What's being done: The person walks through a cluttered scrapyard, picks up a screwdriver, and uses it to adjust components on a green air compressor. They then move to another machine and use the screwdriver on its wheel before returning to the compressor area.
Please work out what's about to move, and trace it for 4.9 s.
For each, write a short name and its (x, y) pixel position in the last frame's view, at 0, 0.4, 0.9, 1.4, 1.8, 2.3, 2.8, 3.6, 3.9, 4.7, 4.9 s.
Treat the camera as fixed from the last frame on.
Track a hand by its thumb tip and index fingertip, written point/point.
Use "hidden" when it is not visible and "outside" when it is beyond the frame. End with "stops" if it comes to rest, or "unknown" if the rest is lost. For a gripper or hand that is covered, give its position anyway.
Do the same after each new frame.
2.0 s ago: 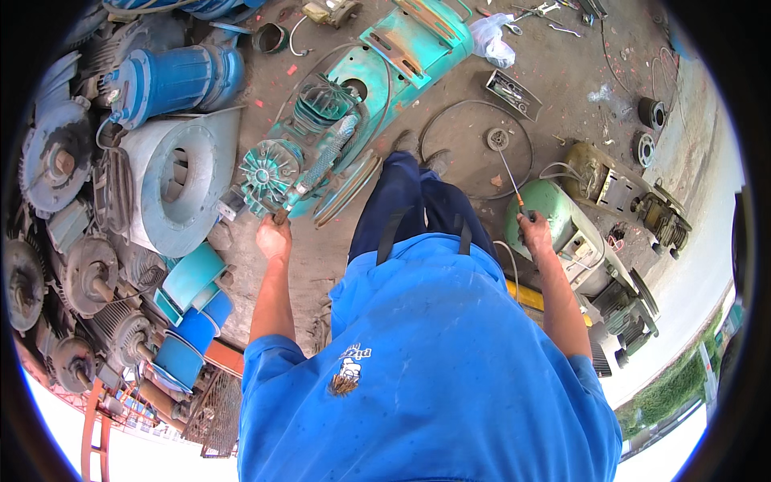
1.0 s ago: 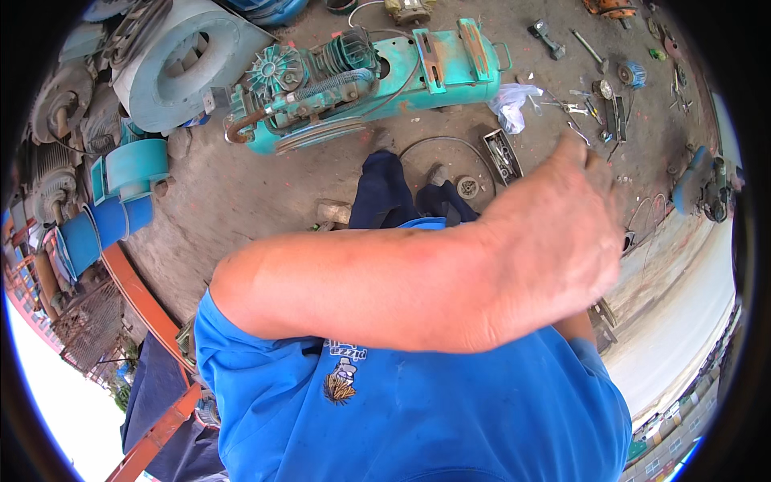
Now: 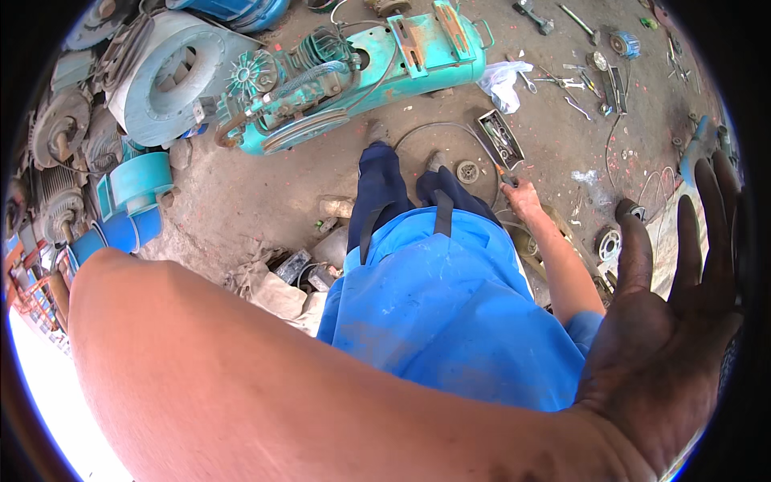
long screwdriver with orange and black handle: (498, 167) (520, 180) (545, 196) (520, 198) (502, 163) (506, 172) (511, 188) (510, 186) (498, 178) (491, 189) (490, 185)
green grooved compressor flywheel: (306, 131) (306, 131) (306, 131) (325, 144) (310, 135) (361, 165) (319, 145) (322, 149) (307, 132) stops
left hand: (527, 368)/(556, 323) (460, 213)/(463, 189) (285, 140)/(298, 146) (282, 165)/(295, 159) (320, 163)/(289, 152) (313, 169)/(318, 161) (322, 162)/(337, 164) (348, 143)/(357, 138) (311, 171)/(309, 170) (358, 173)/(385, 171) (333, 211)/(352, 215)
right hand: (507, 187)/(514, 189) (507, 194)/(515, 194) (546, 208)/(549, 213) (526, 212)/(532, 215) (511, 180)/(518, 185) (513, 186)/(521, 190) (515, 198)/(522, 203) (514, 197)/(521, 202) (503, 187)/(510, 192) (500, 206)/(510, 212) (498, 203)/(508, 207)

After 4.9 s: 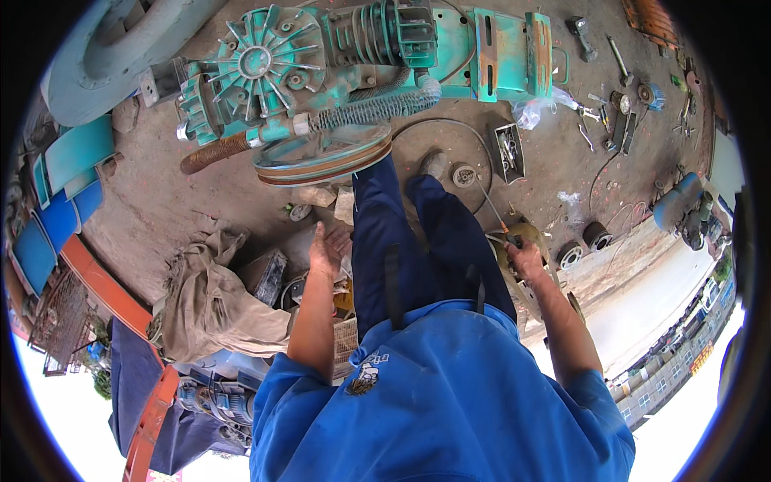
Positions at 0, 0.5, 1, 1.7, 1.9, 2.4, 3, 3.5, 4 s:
long screwdriver with orange and black handle: (501, 223) (556, 186) (697, 208) (554, 190) (578, 156) (527, 248) (486, 274) (452, 287) (553, 251)
left hand: (319, 222)/(338, 223) (406, 210)/(397, 190) (569, 266)/(582, 221) (345, 231)/(348, 235) (345, 210)/(349, 214) (328, 251)/(326, 244) (385, 133)/(380, 130) (446, 114)/(438, 109) (513, 71)/(505, 67)
right hand: (507, 247)/(512, 248) (554, 210)/(544, 210) (683, 216)/(677, 197) (554, 201)/(550, 204) (573, 184)/(571, 181) (529, 251)/(526, 257) (486, 284)/(479, 285) (451, 296)/(447, 295) (539, 265)/(534, 261)

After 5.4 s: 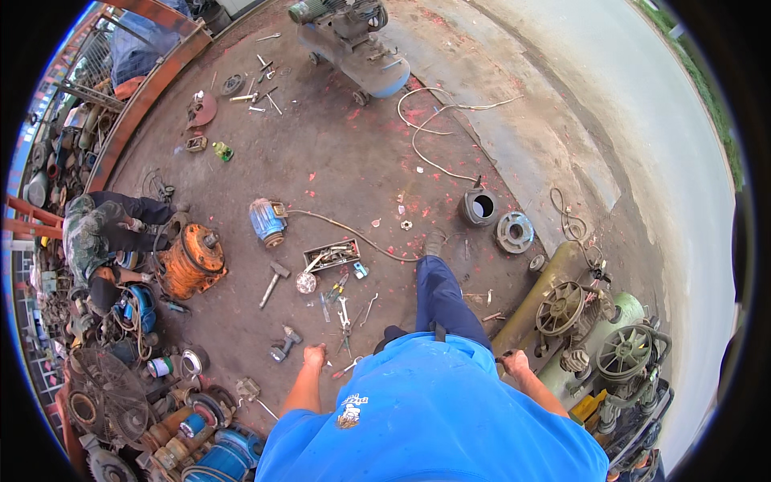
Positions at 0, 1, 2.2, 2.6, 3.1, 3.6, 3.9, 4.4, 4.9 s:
long screwdriver with orange and black handle: (498, 359) (548, 217) hidden outside outside outside outside outside outside
left hand: (326, 341)/(327, 346) (346, 124)/(343, 131) outside (341, 9)/(343, 11) outside outside outside stops
right hand: (500, 359)/(505, 356) (546, 214)/(552, 220) (510, 35)/(512, 36) outside outside outside outside outside outside

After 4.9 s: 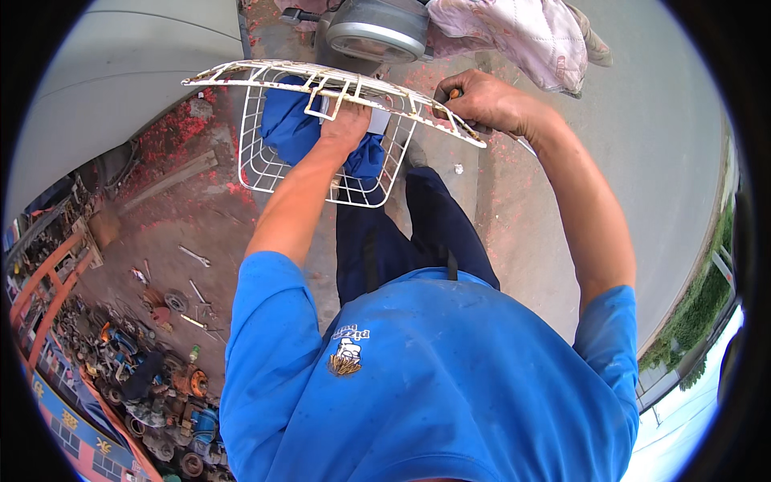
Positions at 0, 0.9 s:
long screwdriver with orange and black handle: (504, 130) (365, 321)
white wire basket lid: (341, 88) (319, 272)
small white box: (365, 117) (307, 376)
left hand: (360, 113)/(363, 102) (324, 388)/(304, 351)
right hand: (450, 113)/(450, 119) (341, 354)/(304, 302)

